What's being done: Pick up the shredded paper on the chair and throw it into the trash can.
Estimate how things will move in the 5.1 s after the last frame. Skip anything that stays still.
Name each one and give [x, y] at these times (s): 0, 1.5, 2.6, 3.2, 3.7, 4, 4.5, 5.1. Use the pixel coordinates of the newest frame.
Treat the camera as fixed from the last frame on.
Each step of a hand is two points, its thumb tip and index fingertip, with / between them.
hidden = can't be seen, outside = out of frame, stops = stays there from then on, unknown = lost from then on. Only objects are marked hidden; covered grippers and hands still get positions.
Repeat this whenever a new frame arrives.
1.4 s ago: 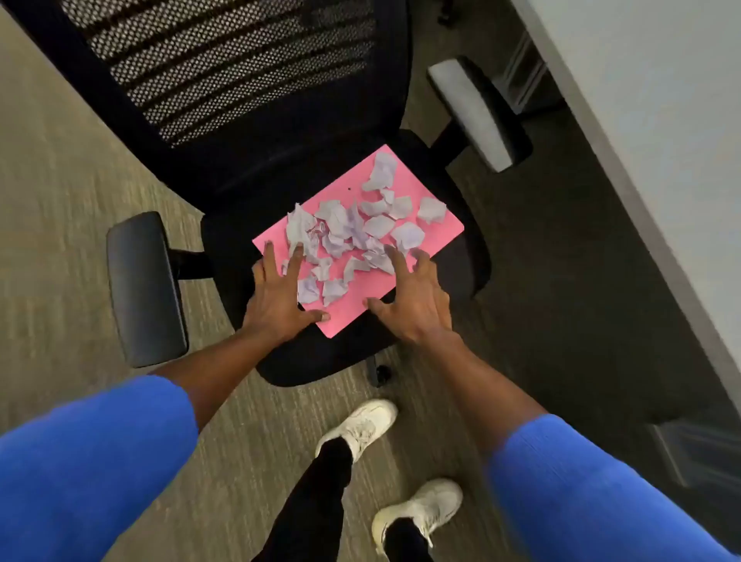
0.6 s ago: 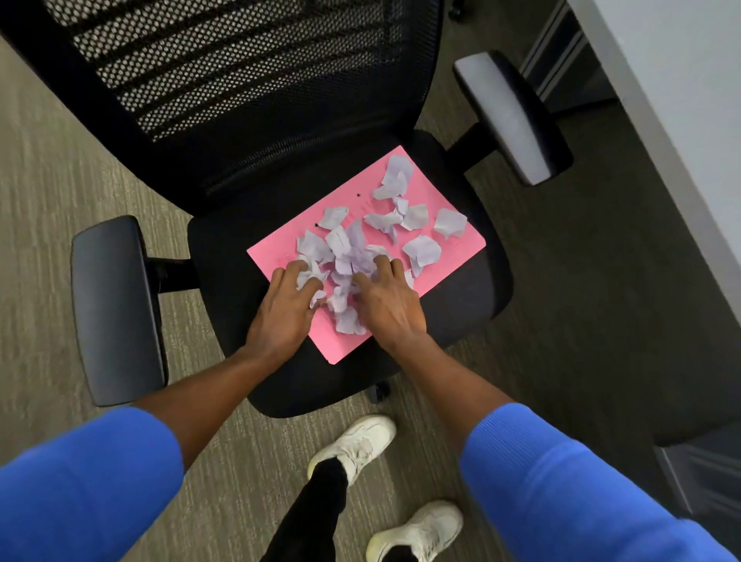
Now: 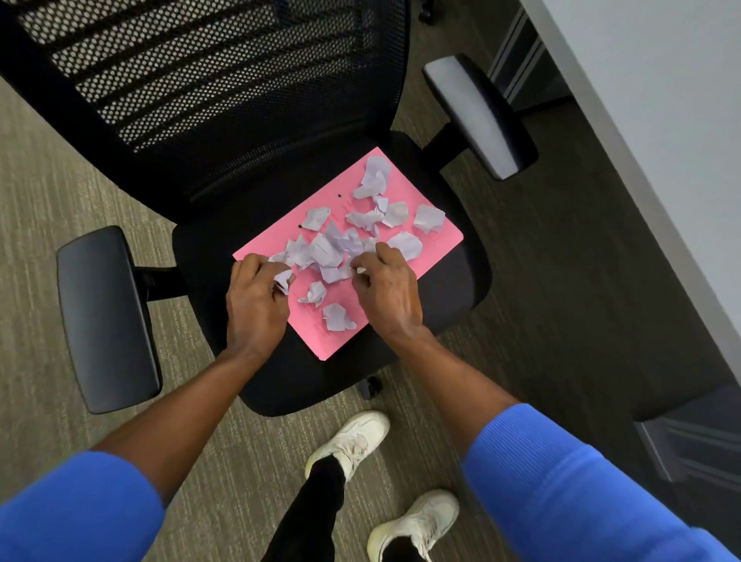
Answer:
bunch of white paper scraps: [281, 279] [583, 483] [578, 498] hidden hidden hidden hidden hidden
bunch of white paper scraps: [365, 261] [663, 528] hidden hidden hidden hidden hidden hidden
bunch of white paper scraps: [317, 255] [317, 255] [317, 255] [317, 255] [317, 255] [317, 255] [328, 267] [323, 252]
bunch of white paper scraps: [403, 229] [403, 229] [403, 229] [403, 229] [403, 229] [403, 229] [367, 240] [388, 240]
left hand: [272, 291]/[282, 273] [586, 485]/[578, 477] [574, 498]/[560, 488] [489, 384]/[483, 386] [377, 310]/[321, 260] [361, 307]/[321, 232] [322, 279]/[325, 266] [312, 258]/[316, 251]
right hand: [364, 271]/[359, 265] [603, 514]/[604, 513] [589, 503]/[600, 492] [513, 371]/[532, 344] [398, 289]/[442, 226] [363, 265]/[412, 198] [353, 268]/[370, 231] [384, 238]/[388, 228]

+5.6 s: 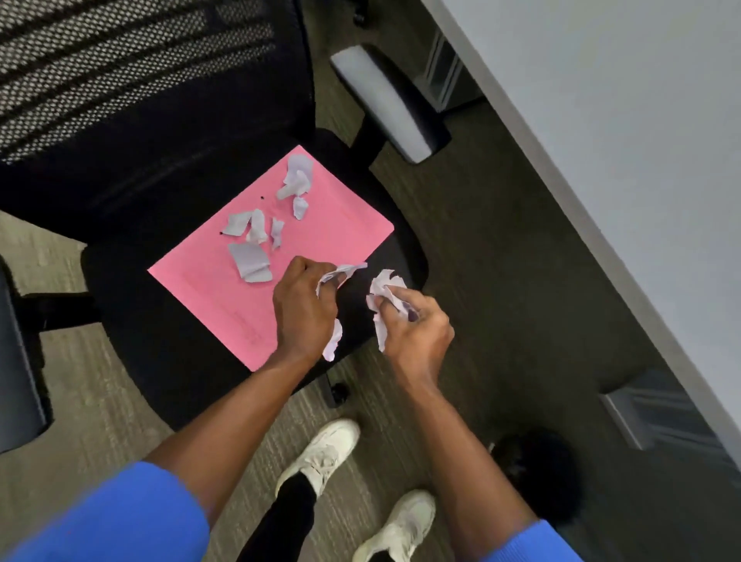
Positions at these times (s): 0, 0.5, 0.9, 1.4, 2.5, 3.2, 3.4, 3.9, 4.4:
bunch of white paper scraps: [336, 284] [476, 376] [541, 445] [560, 464] hidden hidden hidden hidden hidden
bunch of white paper scraps: [388, 299] [491, 415] [550, 490] [568, 502] hidden hidden hidden hidden hidden
bunch of white paper scraps: [251, 241] [251, 241] [251, 241] [251, 241] [251, 241] [251, 241] [251, 241] [251, 241] [263, 230]
left hand: [335, 276]/[337, 270] [471, 376]/[469, 382] [546, 446]/[533, 450] [565, 472]/[551, 465] [551, 464]/[532, 462] [398, 296]/[393, 297] [327, 275]/[302, 251] [298, 279]/[268, 194] [272, 254]/[272, 235]
right hand: [380, 296]/[391, 288] [498, 413]/[506, 409] [563, 497]/[569, 496] [578, 505]/[584, 506] [549, 464]/[558, 457] [442, 310]/[457, 282] [387, 273]/[402, 238] [314, 244]/[302, 172] [304, 227]/[276, 190]

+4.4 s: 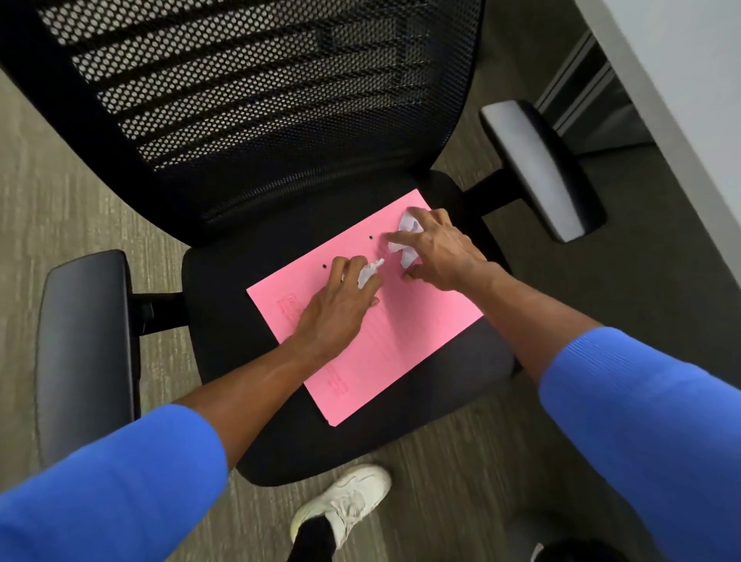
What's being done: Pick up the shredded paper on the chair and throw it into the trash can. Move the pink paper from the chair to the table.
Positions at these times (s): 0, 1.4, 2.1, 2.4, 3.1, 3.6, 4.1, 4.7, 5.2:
bunch of white paper scraps: [368, 273] [570, 469] outside outside outside hidden hidden hidden hidden
bunch of white paper scraps: [405, 238] [568, 491] outside outside hidden hidden hidden hidden hidden
pink paper folder: [376, 301] [376, 301] [376, 301] [376, 301] [376, 301] [376, 301] [376, 301] [376, 301] [387, 314]
left hand: [368, 298]/[372, 278] [576, 480]/[572, 466] outside outside outside outside [507, 477]/[501, 485] [358, 302]/[335, 277] [332, 279]/[307, 257]
right hand: [407, 276]/[386, 233] [569, 502]/[561, 490] outside outside outside outside [552, 505]/[551, 489] [427, 387]/[444, 374] [415, 363]/[433, 364]

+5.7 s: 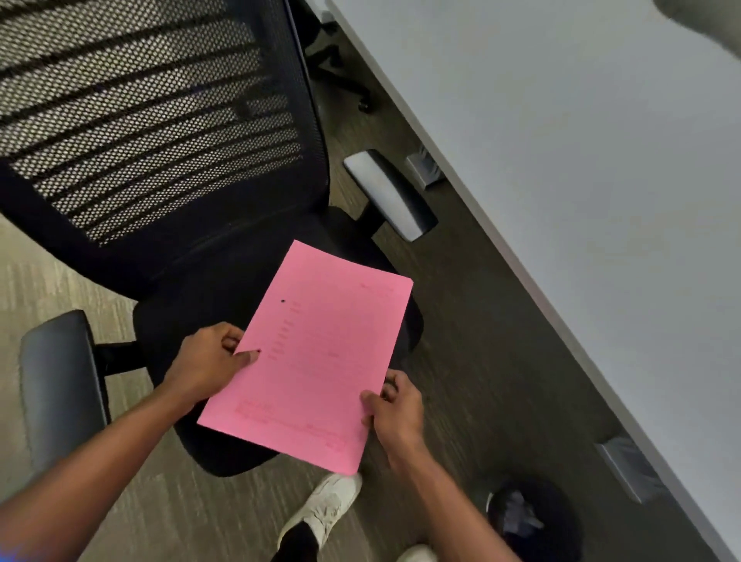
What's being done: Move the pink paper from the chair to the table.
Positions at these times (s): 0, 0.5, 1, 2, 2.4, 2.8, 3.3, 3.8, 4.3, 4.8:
pink paper folder: [315, 352] [421, 421] [656, 473] [718, 184] outside outside [733, 80] [718, 89] [713, 94] [705, 85]
left hand: [258, 353]/[246, 344] [311, 408]/[304, 391] [457, 418]/[445, 378] [577, 172]/[576, 138] [607, 127]/[610, 100] [639, 83]/[652, 65] [649, 62]/[658, 53] [660, 74]/[649, 56] [662, 75]/[648, 62] [677, 97]/[673, 62]
right hand: [369, 395]/[373, 379] [475, 465]/[483, 446] [685, 523]/[702, 490] outside outside outside outside [735, 131]/outside [739, 130]/outside outside

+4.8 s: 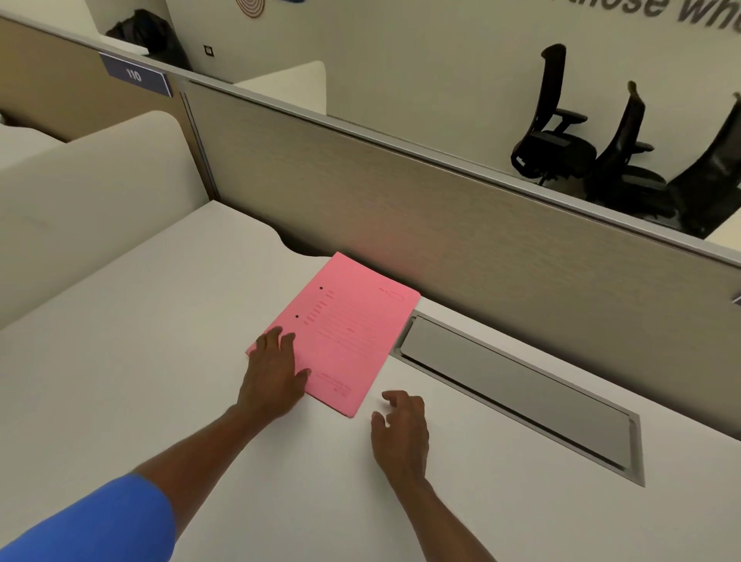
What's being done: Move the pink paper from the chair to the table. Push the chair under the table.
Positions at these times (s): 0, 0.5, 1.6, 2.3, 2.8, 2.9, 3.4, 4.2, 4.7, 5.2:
left hand: [306, 372]/[288, 337] outside outside unknown
right hand: [378, 415]/[384, 395] outside outside unknown

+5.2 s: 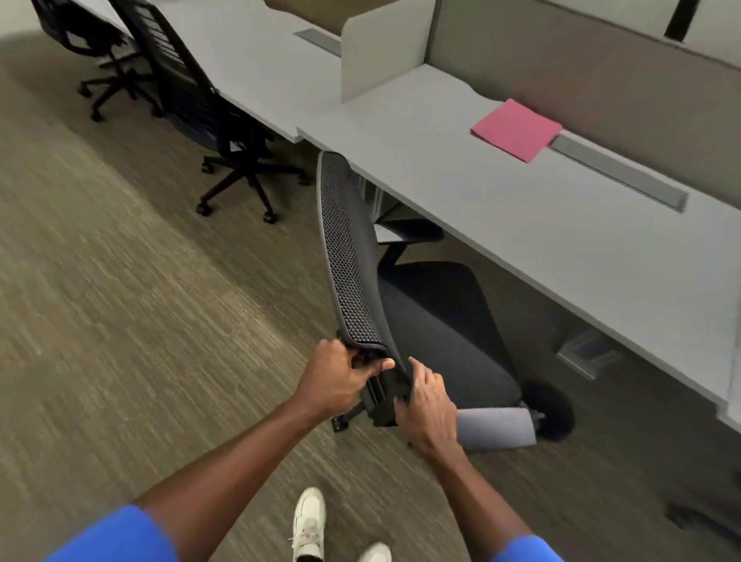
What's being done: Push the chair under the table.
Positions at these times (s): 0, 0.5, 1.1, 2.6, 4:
black mesh office chair: [394, 324] [416, 343] [427, 349] [444, 299] [452, 273]
left hand: [391, 363]/[382, 354] [387, 361]/[355, 342] [374, 302]/[361, 265] [430, 212]/[412, 196] [449, 175]/[431, 166]
right hand: [401, 393]/[412, 358] [452, 407]/[475, 382] [493, 382]/[517, 382] [540, 262]/[548, 276] [551, 221]/[555, 239]

